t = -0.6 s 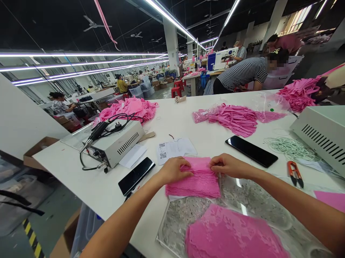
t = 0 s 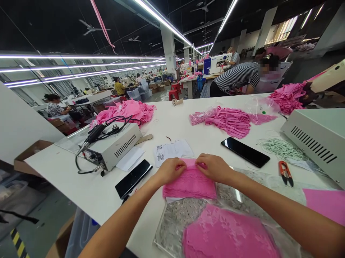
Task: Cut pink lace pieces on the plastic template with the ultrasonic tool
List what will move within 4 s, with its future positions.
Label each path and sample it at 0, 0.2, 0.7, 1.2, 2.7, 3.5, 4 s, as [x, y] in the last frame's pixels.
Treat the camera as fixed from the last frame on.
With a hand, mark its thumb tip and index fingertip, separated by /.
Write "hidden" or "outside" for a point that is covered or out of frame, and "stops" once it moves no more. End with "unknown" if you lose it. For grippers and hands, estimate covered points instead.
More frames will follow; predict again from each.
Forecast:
pink lace piece: [190, 165] [193, 164] [226, 221] [232, 242] hidden hidden hidden
pink lace piece: hidden hidden [192, 169] [195, 169] [236, 241] [230, 238] [230, 238]
left hand: [183, 168]/[187, 171] [186, 170]/[187, 166] [191, 211]/[203, 213] [185, 186]/[189, 183] [203, 245]/[211, 242] [186, 172]/[190, 173] [191, 173]/[191, 172]
right hand: [194, 167]/[197, 166] [195, 164]/[197, 164] [264, 238]/[252, 243] [215, 183]/[209, 182] outside [203, 174]/[206, 174] [203, 173]/[205, 172]

